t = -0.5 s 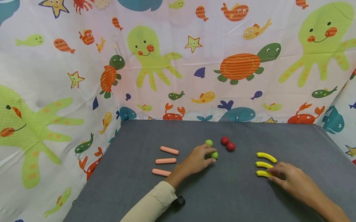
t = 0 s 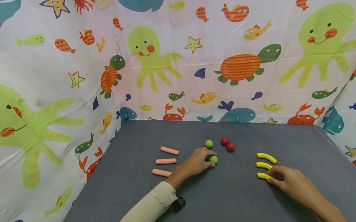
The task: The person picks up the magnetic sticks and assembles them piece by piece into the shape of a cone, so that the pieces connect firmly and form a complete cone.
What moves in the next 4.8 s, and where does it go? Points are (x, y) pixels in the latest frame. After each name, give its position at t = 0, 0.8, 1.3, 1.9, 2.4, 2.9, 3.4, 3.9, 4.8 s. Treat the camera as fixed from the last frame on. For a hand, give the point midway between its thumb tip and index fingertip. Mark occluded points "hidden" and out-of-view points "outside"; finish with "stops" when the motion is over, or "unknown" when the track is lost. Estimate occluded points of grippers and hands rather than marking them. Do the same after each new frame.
green magnetic ball: (214, 160) (218, 165) (222, 169) (226, 173) (227, 175) (228, 173) (227, 174) (229, 176) (233, 180)
curved yellow magnetic stick: (267, 177) (262, 173) (251, 176) (242, 180) (241, 181) (243, 182) (242, 186) (229, 191) (223, 186)
left hand: (217, 159) (223, 165) (226, 169) (229, 173) (230, 174) (226, 174) (224, 185) (227, 193) (219, 179)
right hand: (266, 177) (261, 173) (249, 176) (240, 179) (239, 180) (236, 174) (226, 173) (226, 173) (232, 179)

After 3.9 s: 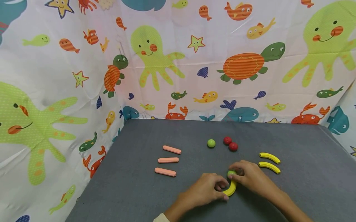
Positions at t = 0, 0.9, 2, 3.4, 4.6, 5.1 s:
green magnetic ball: (231, 175) (235, 180) stops
curved yellow magnetic stick: (231, 190) (225, 186) (229, 186) (229, 185) (229, 186) (226, 184)
curved yellow magnetic stick: (270, 166) (270, 166) (270, 166) (262, 167) (243, 171) (245, 170)
left hand: (229, 192) (221, 179) (233, 183) (233, 182) (233, 182) (230, 182)
right hand: (229, 173) (235, 179) (258, 160) (258, 164) (242, 165) (243, 165)

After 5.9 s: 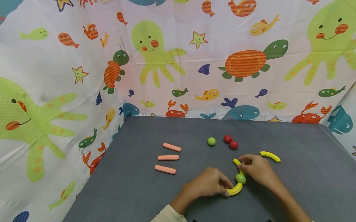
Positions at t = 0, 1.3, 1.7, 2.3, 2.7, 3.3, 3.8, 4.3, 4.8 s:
green magnetic ball: (211, 141) (211, 141) (211, 141) (212, 141) (212, 143) (212, 146) (215, 151) (215, 155) (216, 157)
left hand: (232, 192) (235, 182) (222, 155) (215, 140) (216, 142) (216, 144) (218, 150) (218, 154) (219, 156)

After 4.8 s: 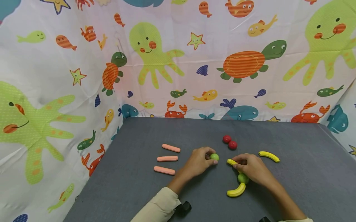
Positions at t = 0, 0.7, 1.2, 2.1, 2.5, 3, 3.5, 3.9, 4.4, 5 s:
green magnetic ball: (243, 178) (241, 180) (240, 180) (240, 180) (240, 180) (238, 185) (234, 188) (230, 187) (222, 184) (215, 178)
green magnetic ball: (215, 158) (219, 161) (220, 162) (220, 162) (220, 162) (229, 162) (237, 165) (239, 168) (242, 173) (241, 181)
curved yellow magnetic stick: (238, 192) (237, 194) (235, 193) (235, 193) (236, 193) (226, 191) (221, 188) (216, 183) (213, 175) (213, 168)
curved yellow magnetic stick: (234, 163) (232, 166) (232, 166) (236, 172) (238, 172) (239, 173) (242, 178) (242, 182) (236, 186) (229, 187)
left hand: (217, 157) (223, 159) (224, 161) (229, 187) (232, 194) (222, 188) (220, 180) (216, 174) (214, 166) (216, 161)
right hand: (233, 163) (231, 165) (230, 164) (221, 160) (221, 161) (228, 159) (234, 163) (237, 165) (241, 172) (240, 179)

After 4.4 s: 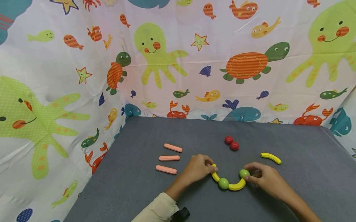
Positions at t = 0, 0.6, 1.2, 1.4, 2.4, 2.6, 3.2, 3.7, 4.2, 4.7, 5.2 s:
green magnetic ball: (224, 184) (217, 178) (216, 178) (216, 178) hidden hidden hidden hidden hidden hidden hidden
green magnetic ball: (244, 174) (243, 181) (242, 183) (242, 183) (242, 184) (242, 184) (243, 185) (242, 185) (243, 185) (242, 183) (241, 182)
curved yellow magnetic stick: (215, 175) (215, 167) (215, 166) (215, 166) (217, 164) (217, 164) (217, 164) (217, 164) (217, 164) (214, 164) (214, 164)
curved yellow magnetic stick: (238, 186) (230, 187) stops
curved yellow magnetic stick: (271, 157) (271, 157) (271, 157) (271, 157) (271, 157) (271, 157) (271, 156) (269, 159) (270, 163) (265, 162) (254, 164)
left hand: (216, 166) (218, 161) (219, 162) (219, 162) (234, 172) (239, 176) (246, 183) (245, 183) (244, 183) stops
right hand: (243, 172) (242, 179) (241, 180) (241, 181) (249, 161) (253, 157) (265, 152) (267, 157) (266, 159) (262, 160) (252, 160)

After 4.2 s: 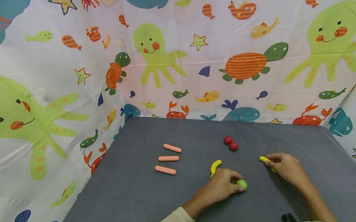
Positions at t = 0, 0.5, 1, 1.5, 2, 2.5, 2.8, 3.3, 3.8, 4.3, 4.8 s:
green magnetic ball: hidden hidden hidden hidden hidden hidden (214, 176) (217, 178) (223, 185) stops
curved yellow magnetic stick: (214, 166) (213, 165) (213, 164) (212, 164) (212, 165) (213, 164) (214, 164) (213, 166) (216, 173) stops
curved yellow magnetic stick: (229, 188) (229, 188) (229, 188) (229, 188) (229, 188) (229, 188) (229, 188) (229, 187) (238, 191) stops
curved yellow magnetic stick: (269, 163) (264, 163) (254, 164) (247, 168) (246, 170) (246, 169) (247, 170) (245, 169) (242, 167) stops
left hand: (244, 183) (243, 182) (242, 181) (243, 180) (242, 181) (236, 169) (222, 158) (216, 162) (219, 168) stops
right hand: (266, 159) (261, 160) (251, 160) (245, 163) (243, 164) (243, 165) (244, 165) (243, 166) (240, 165) stops

